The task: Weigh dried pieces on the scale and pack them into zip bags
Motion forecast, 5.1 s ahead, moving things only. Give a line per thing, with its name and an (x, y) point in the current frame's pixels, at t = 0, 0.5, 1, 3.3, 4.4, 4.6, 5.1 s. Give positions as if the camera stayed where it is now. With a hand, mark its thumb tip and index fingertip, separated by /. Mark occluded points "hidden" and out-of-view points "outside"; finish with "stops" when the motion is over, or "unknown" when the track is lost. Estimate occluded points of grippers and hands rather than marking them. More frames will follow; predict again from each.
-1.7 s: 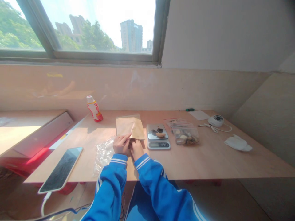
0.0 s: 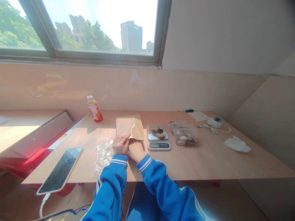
right hand: (130, 147)/(128, 144) (133, 146)/(129, 145) (153, 137)/(150, 137) (127, 143)/(126, 143) (163, 138)/(159, 136) (162, 136)/(159, 133) (166, 137)/(162, 136)

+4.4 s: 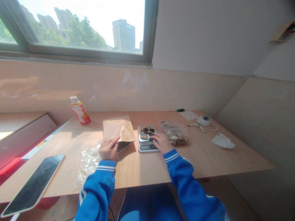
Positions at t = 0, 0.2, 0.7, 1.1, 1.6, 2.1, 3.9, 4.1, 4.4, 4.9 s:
clear zip bag with red seal: hidden hidden hidden hidden hidden hidden (140, 139) (141, 142) (139, 149) (132, 146)
left hand: (117, 141)/(120, 137) (117, 141)/(120, 137) (117, 141)/(120, 137) (117, 142)/(120, 137) (117, 141)/(119, 137) (117, 141)/(120, 136) (139, 149)/(141, 139) (138, 148)/(140, 141) (131, 146)/(133, 142) (124, 144)/(125, 141)
right hand: (154, 139)/(150, 137) (154, 137)/(150, 134) (157, 138)/(153, 137) (158, 140)/(154, 136) (119, 151)/(117, 149) unknown

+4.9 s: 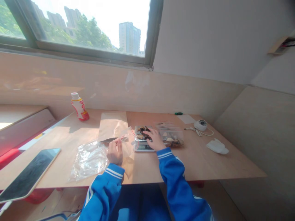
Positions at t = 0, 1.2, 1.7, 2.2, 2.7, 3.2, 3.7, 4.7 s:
long tan dried slice: hidden (149, 134) (136, 136) hidden hidden hidden hidden hidden
right hand: (148, 139)/(144, 133) (149, 133)/(146, 133) (137, 138)/(132, 137) (144, 132)/(142, 127) (149, 133)/(146, 130) (145, 130)/(145, 126) (143, 132)/(142, 128) (137, 136)/(137, 133)

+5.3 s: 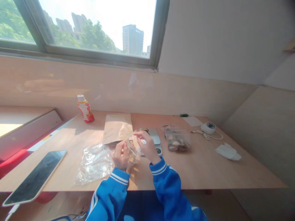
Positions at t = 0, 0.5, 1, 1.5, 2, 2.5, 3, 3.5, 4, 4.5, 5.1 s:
clear zip bag with red seal: (133, 152) (134, 151) (134, 152) (133, 153) (132, 152) (135, 154) (143, 154) (147, 152) (147, 157) stops
dark dried piece: (147, 131) (147, 133) (151, 132) (139, 142) hidden hidden hidden hidden hidden hidden hidden
olive-brown dried piece: (146, 133) (146, 133) (145, 131) (133, 143) hidden hidden hidden hidden hidden hidden hidden
left hand: (125, 145)/(127, 141) (125, 145)/(128, 143) (125, 144)/(128, 142) (125, 145)/(128, 142) (124, 144)/(127, 142) (133, 144)/(137, 143) (136, 146)/(139, 146) (139, 145)/(140, 143) (138, 147)/(137, 147) (136, 147)/(135, 147) (137, 147)/(135, 147)
right hand: (139, 138)/(134, 135) (146, 134)/(144, 131) (149, 133)/(148, 130) (135, 144)/(131, 141) (143, 136)/(137, 132) (144, 138)/(142, 141) (161, 143)/(157, 145) (159, 145)/(153, 146) (161, 147)/(158, 151) (159, 148)/(157, 148) (161, 147)/(160, 147)

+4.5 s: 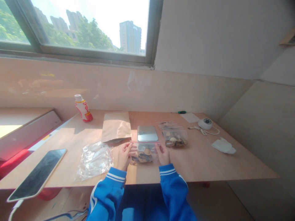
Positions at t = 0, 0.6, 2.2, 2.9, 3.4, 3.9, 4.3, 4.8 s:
left hand: (134, 143)/(133, 144) (134, 144)/(133, 144) (134, 145)/(133, 144) (135, 146)/(134, 145) (137, 147)/(137, 147) (136, 148)/(136, 147) (138, 149)/(137, 148) (139, 150)/(137, 150)

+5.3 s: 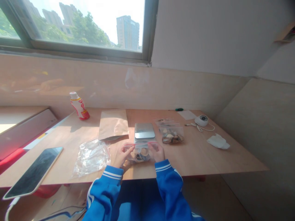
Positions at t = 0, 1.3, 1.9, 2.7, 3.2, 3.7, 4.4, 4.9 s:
left hand: (134, 146)/(135, 145) (137, 146)/(135, 146) (139, 146)/(137, 147) (140, 147)/(138, 147) stops
right hand: (148, 144)/(148, 144) (146, 145)/(146, 146) (144, 146)/(143, 145) (144, 146)/(143, 145) (144, 146)/(144, 147) (142, 146)/(142, 143) (141, 147)/(142, 145) (141, 147)/(145, 142)

